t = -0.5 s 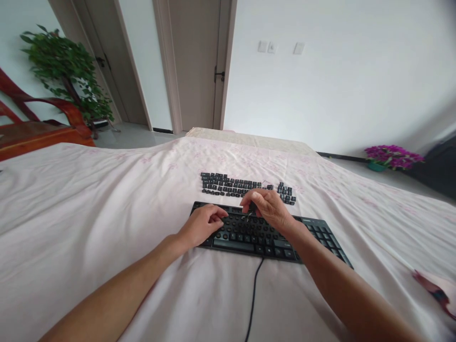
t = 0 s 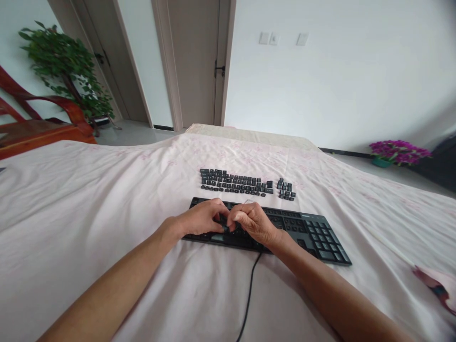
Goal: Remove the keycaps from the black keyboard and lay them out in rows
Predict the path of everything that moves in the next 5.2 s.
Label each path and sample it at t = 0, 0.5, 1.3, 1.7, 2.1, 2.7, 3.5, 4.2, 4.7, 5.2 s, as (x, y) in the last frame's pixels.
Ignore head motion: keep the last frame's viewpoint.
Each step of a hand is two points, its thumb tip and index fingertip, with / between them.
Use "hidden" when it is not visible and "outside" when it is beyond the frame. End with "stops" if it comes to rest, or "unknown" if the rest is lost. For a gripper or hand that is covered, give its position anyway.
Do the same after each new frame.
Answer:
wire keycap puller: (239, 217) (241, 216) (246, 215) (231, 209) (236, 202) hidden hidden (254, 217) hidden hidden
black keycap: hidden hidden hidden (228, 212) (233, 204) (231, 171) stops
left hand: (224, 232)/(229, 228) (232, 234)/(230, 234) (232, 224)/(234, 207) (226, 216)/(225, 189) (226, 214)/(229, 187) (212, 195)/(217, 194) (212, 197)/(217, 195) (233, 218)/(239, 219) (235, 231)/(234, 232) (241, 234)/(239, 236)
right hand: (233, 214)/(228, 228) (228, 223)/(227, 236) (251, 200)/(239, 205) (230, 210)/(229, 213) (236, 202)/(235, 204) (234, 170)/(234, 170) (235, 160)/(236, 168) (249, 211)/(242, 210) (237, 219)/(231, 228) (244, 219)/(240, 233)

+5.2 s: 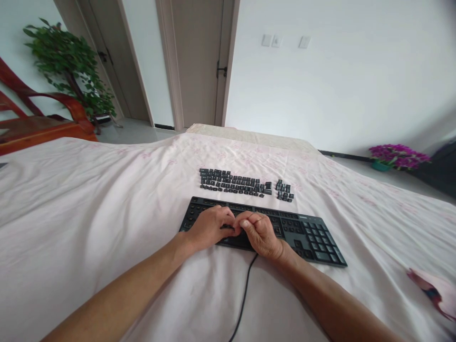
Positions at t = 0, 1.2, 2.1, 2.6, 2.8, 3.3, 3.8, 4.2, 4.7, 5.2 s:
wire keycap puller: hidden (234, 226) hidden hidden hidden (253, 188) (260, 214) (263, 217) (268, 221) (272, 226)
left hand: (238, 233)/(236, 235) (216, 205)/(224, 204) (217, 207)/(225, 208) (218, 207)/(226, 207) (218, 207)/(226, 207) (219, 208)/(226, 208) (233, 217)/(240, 218) (239, 224)/(243, 230) (244, 236)/(243, 235) (248, 236)/(245, 234)
right hand: (241, 218)/(238, 232) (232, 229)/(234, 229) (241, 170)/(240, 169) (236, 173)/(235, 172) (236, 174)/(236, 172) (250, 165)/(240, 178) (260, 202)/(244, 211) (251, 222)/(240, 233) (249, 222)/(241, 234) (268, 218)/(254, 236)

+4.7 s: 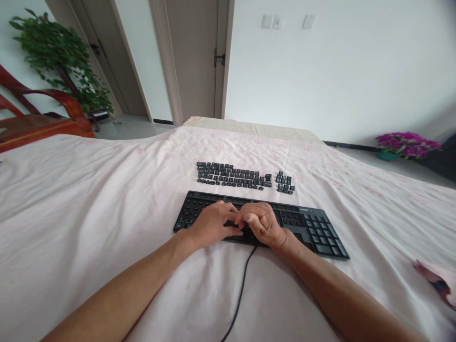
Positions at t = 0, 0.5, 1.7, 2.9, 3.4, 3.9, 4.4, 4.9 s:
wire keycap puller: (264, 215) (269, 220) (243, 203) hidden hidden (261, 207) (267, 213) (273, 220)
black keycap: hidden hidden (233, 202) (236, 166) stops
left hand: (241, 230)/(240, 229) (245, 230)/(242, 228) (234, 207)/(230, 194) (221, 202)/(225, 197) (221, 202)/(225, 197) (240, 218)/(247, 214) (244, 227)/(244, 226) (253, 226)/(250, 230)
right hand: (244, 216)/(237, 228) (264, 211)/(250, 231) (239, 202)/(236, 202) (239, 166)/(238, 165) (243, 150)/(241, 161) (256, 195)/(249, 205) (241, 213)/(242, 225) (260, 210)/(254, 231)

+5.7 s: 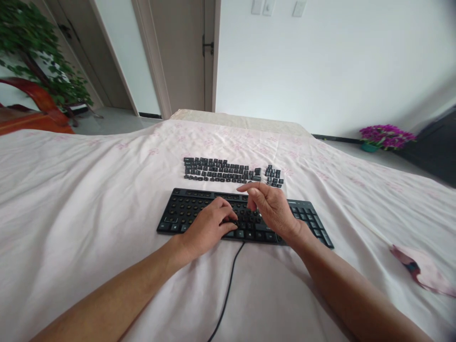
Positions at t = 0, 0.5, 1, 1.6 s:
wire keycap puller: (255, 211) (244, 198) (245, 193) hidden
black keycap: hidden (231, 205) (232, 200) (234, 157)
left hand: (236, 226)/(237, 222) (231, 206)/(229, 206) (229, 205)/(230, 203) (222, 207)/(227, 203)
right hand: (250, 189)/(239, 194) (239, 205)/(236, 208) (239, 198)/(235, 199) (237, 157)/(236, 156)

